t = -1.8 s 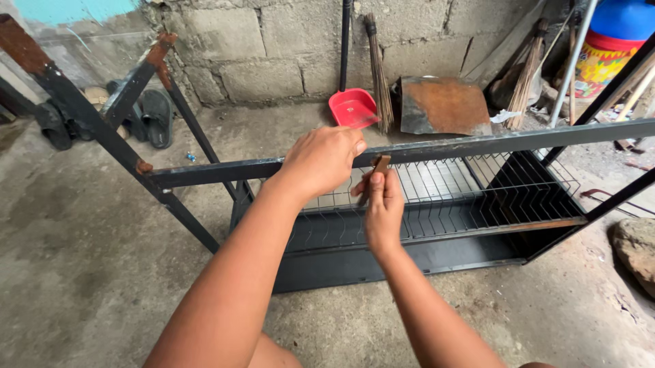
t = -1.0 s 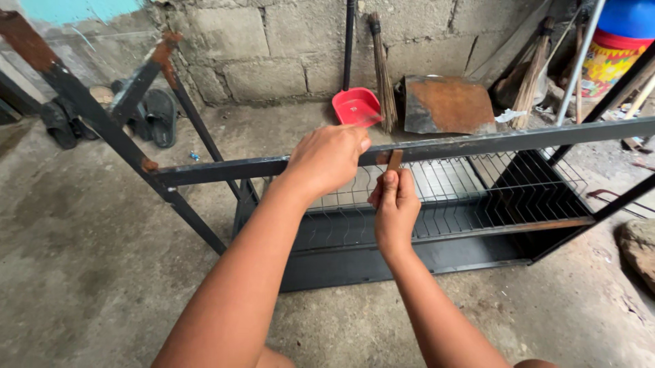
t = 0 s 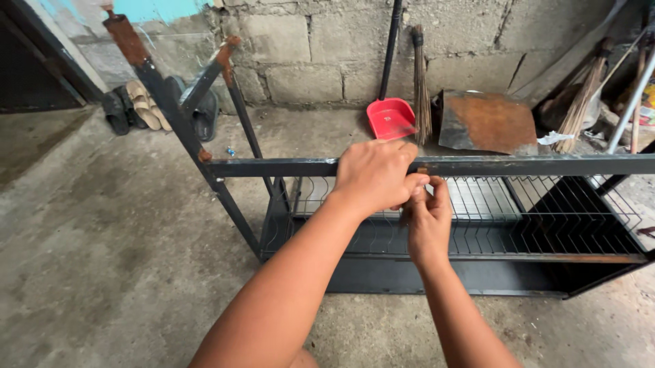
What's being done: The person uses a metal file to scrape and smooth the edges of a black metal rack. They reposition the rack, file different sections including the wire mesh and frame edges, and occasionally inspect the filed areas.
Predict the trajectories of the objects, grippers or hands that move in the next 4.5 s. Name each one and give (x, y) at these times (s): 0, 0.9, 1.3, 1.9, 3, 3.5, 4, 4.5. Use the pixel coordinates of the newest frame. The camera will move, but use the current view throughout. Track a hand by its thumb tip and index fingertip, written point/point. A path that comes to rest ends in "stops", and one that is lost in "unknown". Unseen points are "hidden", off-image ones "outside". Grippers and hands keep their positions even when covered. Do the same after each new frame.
rusty flat metal file: (410, 204) (414, 195) (415, 198) (412, 197) (415, 195) (414, 199) (425, 186) (431, 173)
right hand: (419, 184)/(418, 176) (417, 187)/(407, 189) (419, 188)/(408, 189) (420, 188)/(408, 191) (422, 189)/(412, 196) (416, 189)/(407, 198) (415, 189)/(416, 192) (428, 178)/(439, 151)

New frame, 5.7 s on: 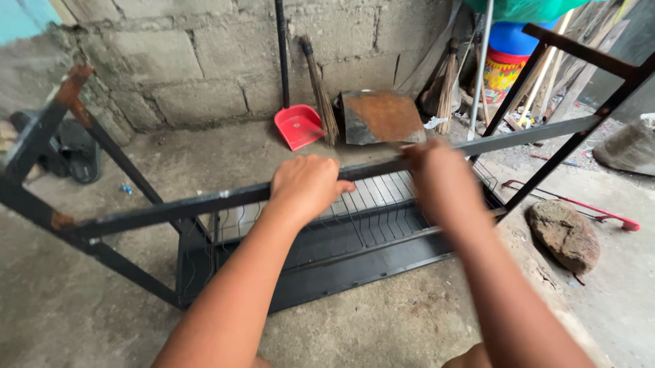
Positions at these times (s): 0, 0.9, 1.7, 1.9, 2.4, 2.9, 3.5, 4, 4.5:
rusty flat metal file: (411, 153) (241, 77) outside outside outside outside outside outside outside
left hand: (354, 192)/(325, 184) (211, 69)/(198, 108) outside outside outside outside (28, 79)/(46, 105) (22, 73)/(36, 96) (18, 71)/(34, 94)
right hand: (425, 157)/(411, 147) (241, 101)/(238, 76) outside/(1, 141) outside outside outside outside outside outside

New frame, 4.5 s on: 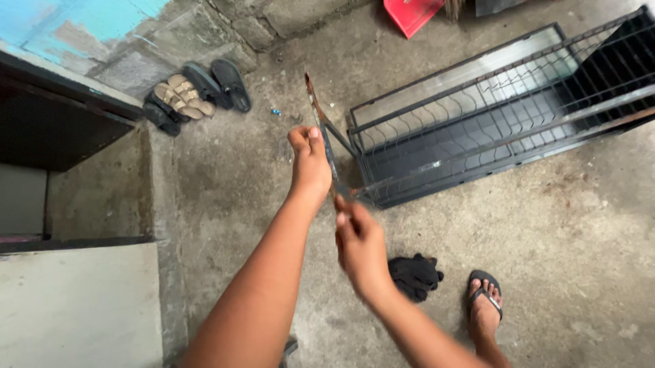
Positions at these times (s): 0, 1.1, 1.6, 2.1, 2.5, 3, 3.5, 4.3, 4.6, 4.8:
rusty flat metal file: (342, 225) (339, 216) (330, 206) (339, 222) (339, 219) (334, 205) (337, 216) (338, 212) (338, 218) (338, 205)
right hand: (338, 205)/(333, 191) (337, 206)/(332, 195) (328, 191)/(321, 184) (335, 198)/(330, 183) (335, 202)/(330, 190) (331, 194)/(323, 186) (333, 194)/(327, 187) (332, 192)/(325, 181) (333, 202)/(327, 188) (327, 181)/(321, 178)

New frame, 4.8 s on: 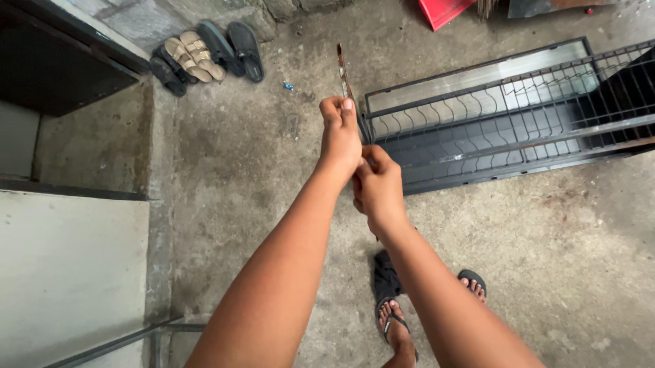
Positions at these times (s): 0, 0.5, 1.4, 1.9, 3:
right hand: (356, 165)/(350, 161) (363, 182)/(357, 169) (356, 177)/(351, 162) stops

